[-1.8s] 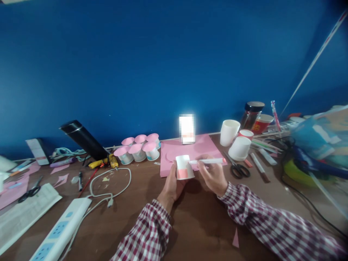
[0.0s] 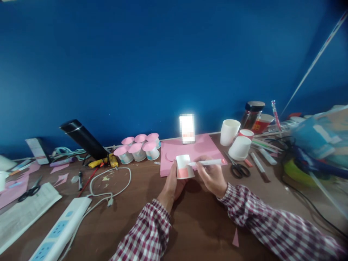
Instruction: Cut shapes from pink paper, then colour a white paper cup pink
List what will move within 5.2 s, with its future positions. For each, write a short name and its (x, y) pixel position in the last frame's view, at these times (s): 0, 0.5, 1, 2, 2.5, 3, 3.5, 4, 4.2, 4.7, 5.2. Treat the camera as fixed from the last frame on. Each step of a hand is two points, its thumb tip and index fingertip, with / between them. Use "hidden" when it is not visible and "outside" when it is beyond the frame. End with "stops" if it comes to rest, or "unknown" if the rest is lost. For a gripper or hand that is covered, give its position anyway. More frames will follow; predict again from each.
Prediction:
white paper cup partly coloured pink: (184, 167) (184, 166) (180, 164) (182, 160) (187, 161) stops
left hand: (177, 160)/(188, 159) (176, 160)/(187, 159) (171, 159)/(184, 159) (177, 161)/(185, 157) (183, 163)/(188, 160) stops
right hand: (197, 162)/(195, 163) (199, 161)/(196, 162) (199, 162)/(195, 158) (202, 159)/(198, 154) (199, 159)/(196, 158) (197, 161)/(193, 158) stops

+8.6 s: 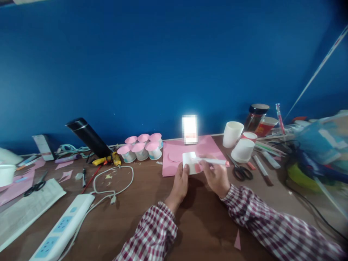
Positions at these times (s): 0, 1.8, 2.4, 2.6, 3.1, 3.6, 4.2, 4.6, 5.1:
white paper cup partly coloured pink: (191, 162) (190, 162) (183, 158) (184, 158) (186, 158) (186, 161) (184, 162) (184, 161) (192, 153)
white marker with pink end: (213, 161) (213, 161) (205, 166) (204, 167) (206, 167) (206, 166) (202, 169) (204, 170) (209, 163)
left hand: (187, 164)/(191, 159) (186, 165)/(189, 161) (176, 161)/(184, 159) (177, 160)/(186, 158) (176, 159)/(189, 157) (193, 171)/(190, 161) (190, 166)/(192, 163) stops
right hand: (202, 161)/(199, 159) (204, 161)/(200, 160) (196, 166)/(197, 158) (195, 168)/(196, 162) (197, 167)/(198, 164) (199, 168)/(199, 163) (196, 172)/(195, 167) (196, 171)/(196, 167) (201, 163)/(203, 158)

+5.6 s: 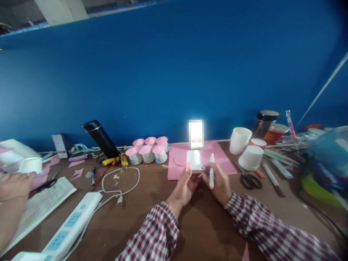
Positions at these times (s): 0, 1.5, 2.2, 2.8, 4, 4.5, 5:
white paper cup partly coloured pink: (194, 161) (190, 165) stops
left hand: (189, 166)/(196, 162) (177, 163)/(191, 160) (183, 163)/(192, 161) (184, 164)/(193, 161) (186, 165)/(193, 163) unknown
right hand: (205, 172)/(204, 168) (206, 174)/(201, 171) (203, 177)/(199, 175) (203, 176)/(199, 174) (204, 176)/(200, 176) (206, 174)/(202, 173) (207, 173)/(203, 173)

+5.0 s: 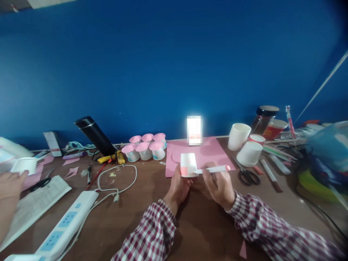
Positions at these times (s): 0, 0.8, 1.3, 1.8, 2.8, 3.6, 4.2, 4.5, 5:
white paper cup partly coloured pink: (188, 165) (188, 165) (187, 164) (188, 164) (186, 164) (186, 164) (192, 170) (194, 170) (201, 162)
white marker with pink end: (213, 170) (213, 169) (213, 169) (215, 169) (214, 167) (214, 167) (209, 166) (212, 165) (217, 160)
left hand: (188, 164)/(190, 161) (183, 162)/(191, 162) (189, 165)/(189, 162) (189, 166)/(191, 161) (184, 164)/(190, 164) (186, 165)/(191, 164) (186, 163)/(200, 166) (184, 161)/(202, 166) (198, 174)/(188, 159)
right hand: (205, 171)/(201, 170) (206, 170)/(202, 170) (205, 169)/(202, 170) (207, 169)/(203, 169) (206, 168)/(203, 172) (206, 168)/(204, 171) (201, 167)/(201, 157) (202, 165)/(203, 157) (205, 160)/(210, 151)

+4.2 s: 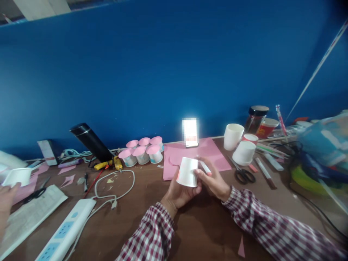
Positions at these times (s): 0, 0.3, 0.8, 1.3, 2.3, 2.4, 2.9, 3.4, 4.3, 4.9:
white paper cup partly coloured pink: (188, 172) (190, 172) (197, 164) (194, 169) (187, 165) stops
white marker with pink end: (204, 167) (207, 166) (212, 161) (209, 164) (208, 173) (207, 174) (206, 174) (207, 172) (207, 171) (210, 168)
left hand: (183, 165)/(196, 167) (180, 164)/(199, 168) (194, 176)/(184, 161) (193, 175)/(193, 169) (183, 173)/(187, 172) (183, 173)/(186, 171) (185, 173)/(188, 171) (185, 174)/(188, 169) (185, 173)/(188, 169) (186, 171)/(189, 171)
right hand: (197, 169)/(196, 158) (197, 167)/(198, 158) (201, 161)/(206, 152) (197, 166)/(202, 153) (199, 174)/(195, 173) (198, 175)/(195, 173) (198, 174)/(194, 174) (199, 173)/(196, 173) (199, 172)/(197, 174) (202, 170)/(199, 171)

